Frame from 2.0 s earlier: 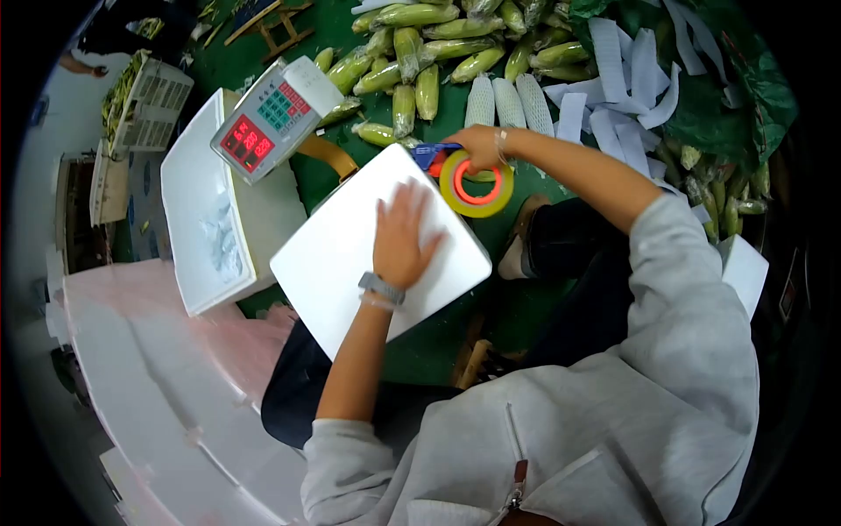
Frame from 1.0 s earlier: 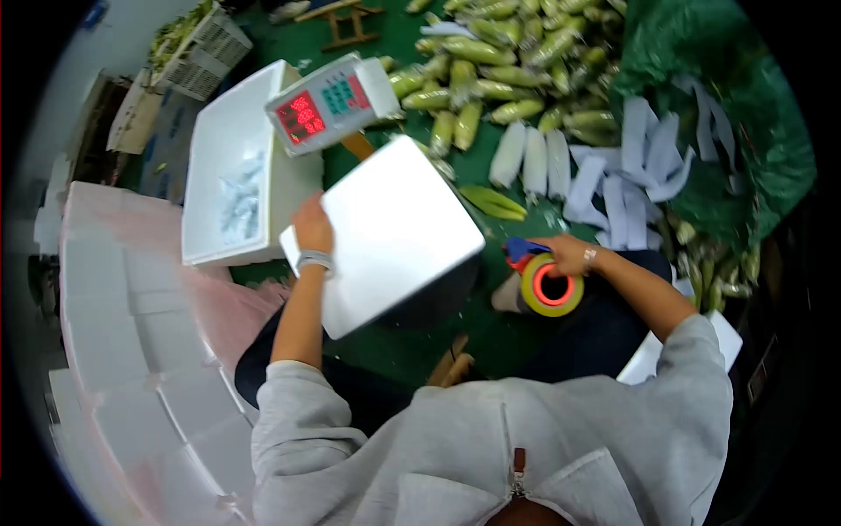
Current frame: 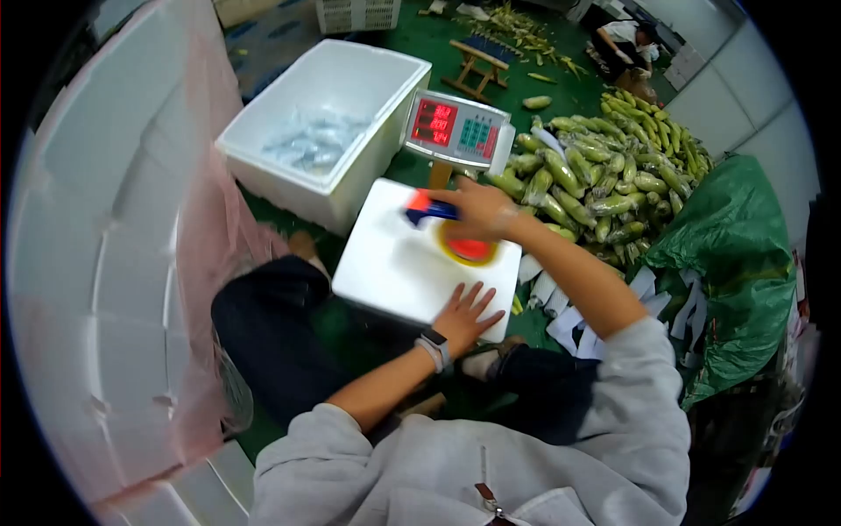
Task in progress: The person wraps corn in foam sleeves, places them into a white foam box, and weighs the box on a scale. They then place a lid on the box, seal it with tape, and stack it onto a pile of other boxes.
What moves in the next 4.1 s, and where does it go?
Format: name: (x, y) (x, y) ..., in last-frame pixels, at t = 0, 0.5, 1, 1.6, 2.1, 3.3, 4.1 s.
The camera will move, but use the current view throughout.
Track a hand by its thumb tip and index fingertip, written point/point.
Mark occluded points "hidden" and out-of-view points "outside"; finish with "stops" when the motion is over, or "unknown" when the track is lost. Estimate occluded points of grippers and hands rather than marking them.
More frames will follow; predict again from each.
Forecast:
lidded white foam box: (423, 263) (418, 262) (439, 263) (418, 250) (428, 259) (485, 253) (499, 279)
tape dispenser with yellow tape: (457, 234) (498, 296) (514, 323) (495, 306) (527, 302) (509, 382) (564, 414)
left hand: (481, 337)/(502, 312) (459, 351)/(475, 325) (317, 240)/(341, 235) (300, 228)/(319, 224) (334, 184)/(316, 187) (504, 277)/(504, 310) (469, 313)/(444, 330)
right hand: (451, 236)/(431, 193) (480, 298)/(482, 280) (499, 341)/(517, 302) (483, 322)/(500, 293) (525, 267)/(522, 261) (501, 350)/(502, 349) (540, 404)/(520, 380)

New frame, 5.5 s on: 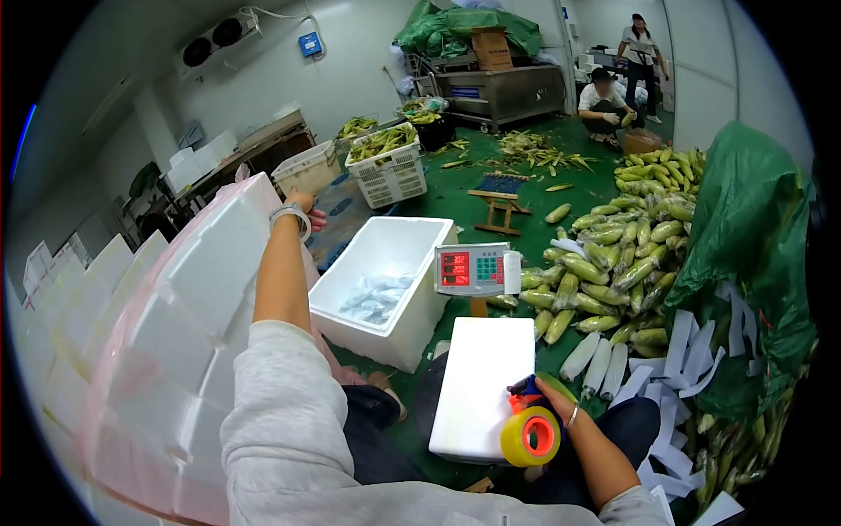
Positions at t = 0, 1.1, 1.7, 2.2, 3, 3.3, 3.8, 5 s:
lidded white foam box: (484, 388) (478, 392) (479, 381) (471, 371) (479, 356) (480, 373) (513, 369) (471, 368)
tape dispenser with yellow tape: (530, 429) (483, 373) (545, 374) (540, 360) (570, 392) (575, 428) (532, 459) (533, 408)
left hand: (310, 202)/(302, 190) (457, 399)/(449, 385) (446, 390)/(445, 372) (404, 297)/(429, 308) (448, 314)/(426, 299) (420, 374)/(426, 408) (482, 387)/(515, 408) (407, 409)/(412, 404)
right hand: (536, 378)/(518, 395) (445, 363)/(464, 342) (541, 394)/(539, 362) (517, 321)/(521, 336) (554, 359)/(557, 378) (554, 398)/(560, 416) (498, 451)/(498, 445) (509, 361)/(498, 367)

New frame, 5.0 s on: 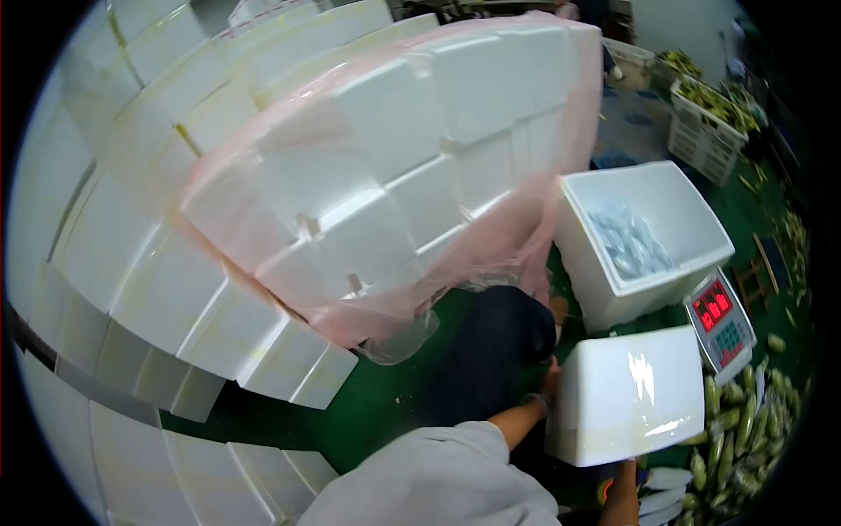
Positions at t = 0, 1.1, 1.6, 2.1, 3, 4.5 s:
lidded white foam box: (628, 397) (295, 380) (344, 423) (351, 409) (342, 379) (342, 379)
open white foam box: hidden hidden hidden hidden (354, 151) (379, 115)
left hand: (553, 362)/(562, 366) (273, 415)/(296, 401) (314, 448)/(337, 442) (327, 426)/(332, 432) (388, 144)/(355, 143) (326, 124)/(303, 98)
right hand: (648, 428)/(638, 419) (380, 408)/(389, 378) (392, 433)/(404, 418) (389, 430)/(396, 413) (480, 404)/(486, 399) (410, 105)/(439, 112)

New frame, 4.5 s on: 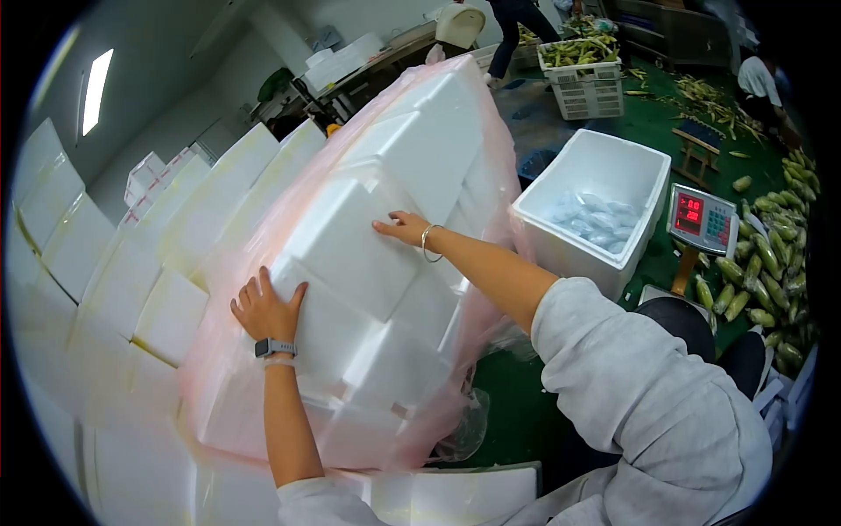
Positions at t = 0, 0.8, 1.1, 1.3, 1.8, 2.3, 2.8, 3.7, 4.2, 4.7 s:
open white foam box: (344, 250) (438, 302) (514, 243) (502, 317) (596, 249) (689, 342) (670, 338) stops
open white foam box: (401, 164) (507, 171) (533, 134) (536, 203) (512, 294) stops
bunch of three foam-sleeved corn cobs: (757, 358) (757, 358) (757, 358) (757, 358) (757, 358) (757, 358) (757, 358) (780, 305) (700, 310) (680, 321)
left hand: (303, 286)/(264, 269) (328, 224)/(319, 205) (510, 224)/(492, 179) (542, 295)/(513, 235) (608, 428)/(562, 333) (683, 324)/(681, 312) (758, 354)/(754, 350) (778, 313)/(772, 302) (689, 321)/(679, 313) (674, 321)/(658, 304)
right hand: (373, 225)/(393, 216) (531, 326)/(535, 270) (578, 217)/(566, 219) (581, 265)/(557, 282) (751, 247)/(719, 244) (683, 404)/(697, 392) (772, 350)/(775, 350) (776, 338)/(790, 326) (701, 332)/(719, 316) (735, 329)/(735, 313)

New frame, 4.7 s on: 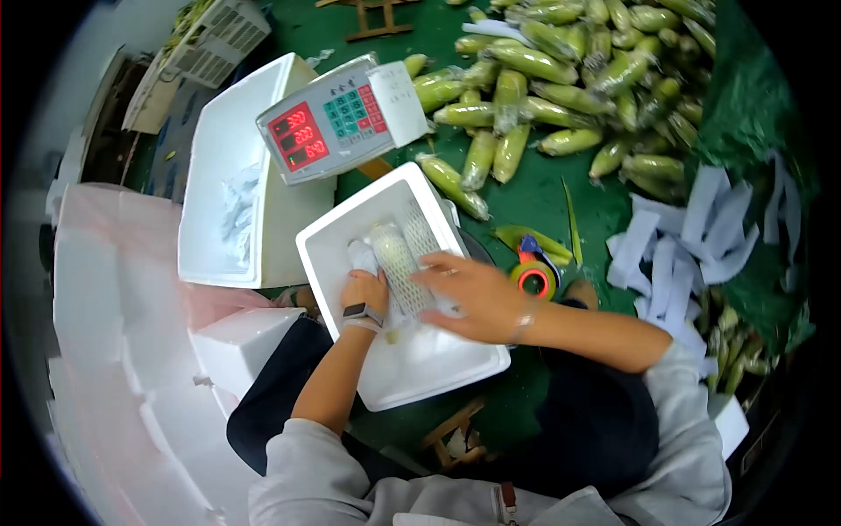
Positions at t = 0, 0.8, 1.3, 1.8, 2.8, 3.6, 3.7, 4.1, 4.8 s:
bunch of three foam-sleeved corn cobs: (394, 267) (419, 254) (419, 254) (419, 254) (419, 254) hidden hidden hidden hidden
white foam net sleeve: hidden (648, 245) (610, 256) (610, 234) (598, 220) (594, 232) (598, 230) (612, 254) (638, 250)
plastic-wrapped corn cob: hidden hidden hidden hidden hidden (597, 228) (600, 228) (612, 254) (638, 250)
white foam net sleeve: hidden hidden (635, 262) (635, 262) (635, 262) (635, 262) (640, 267) (653, 274) (613, 190)
left hand: (384, 274)/(348, 267) (613, 284)/(599, 264) (605, 232)/(610, 244) (599, 205)/(575, 184) (586, 202)/(586, 204) (586, 216)/(587, 230) (585, 218)/(587, 236) (601, 254)/(586, 264) (606, 169)/(605, 161)
right hand: (439, 313)/(428, 276) (652, 263)/(667, 236) (618, 219)/(620, 198) (589, 194)/(581, 189) (612, 220)/(604, 224) (599, 239)/(590, 249) (617, 242)/(619, 238) (663, 247)/(666, 235) (622, 170)/(615, 174)

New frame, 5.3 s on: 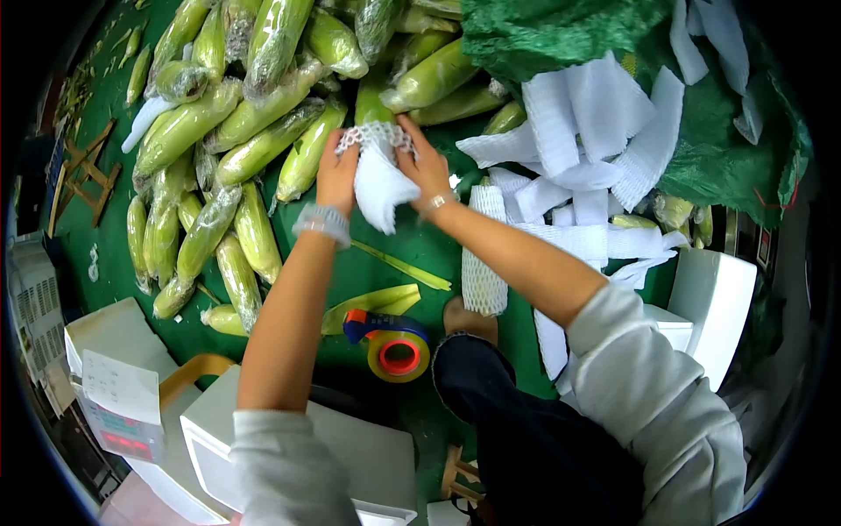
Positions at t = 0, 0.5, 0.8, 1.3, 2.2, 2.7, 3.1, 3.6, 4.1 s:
white foam net sleeve: (380, 175) (368, 226) (390, 251) (424, 282) (493, 294) stops
plastic-wrapped corn cob: (373, 105) (373, 232) (391, 251) (427, 286) (493, 294) stops
white foam net sleeve: hidden hidden hidden hidden (382, 234) (297, 166) (296, 178) (528, 214) (486, 255)
plastic-wrapped corn cob: (310, 151) (310, 151) (310, 151) (310, 151) (310, 151) (310, 151) (325, 131) (411, 189) (496, 254)
white foam net sleeve: hidden hidden hidden hidden (488, 234) (347, 316) stops
left hand: (353, 140)/(351, 130) (370, 221)/(369, 205) (395, 240)/(384, 216) (401, 227)/(399, 219) (428, 162)/(398, 144) (283, 179)/(282, 166) (270, 182)/(283, 188) (444, 187)/(451, 217) (453, 235)/(443, 244)
right hand: (397, 148)/(403, 125) (407, 191)/(411, 206) (414, 205)/(414, 223) (430, 219)/(436, 216) (417, 179)/(400, 169) (314, 143)/(303, 160) (301, 167)/(307, 136) (521, 218)/(511, 204) (495, 241)/(498, 245)

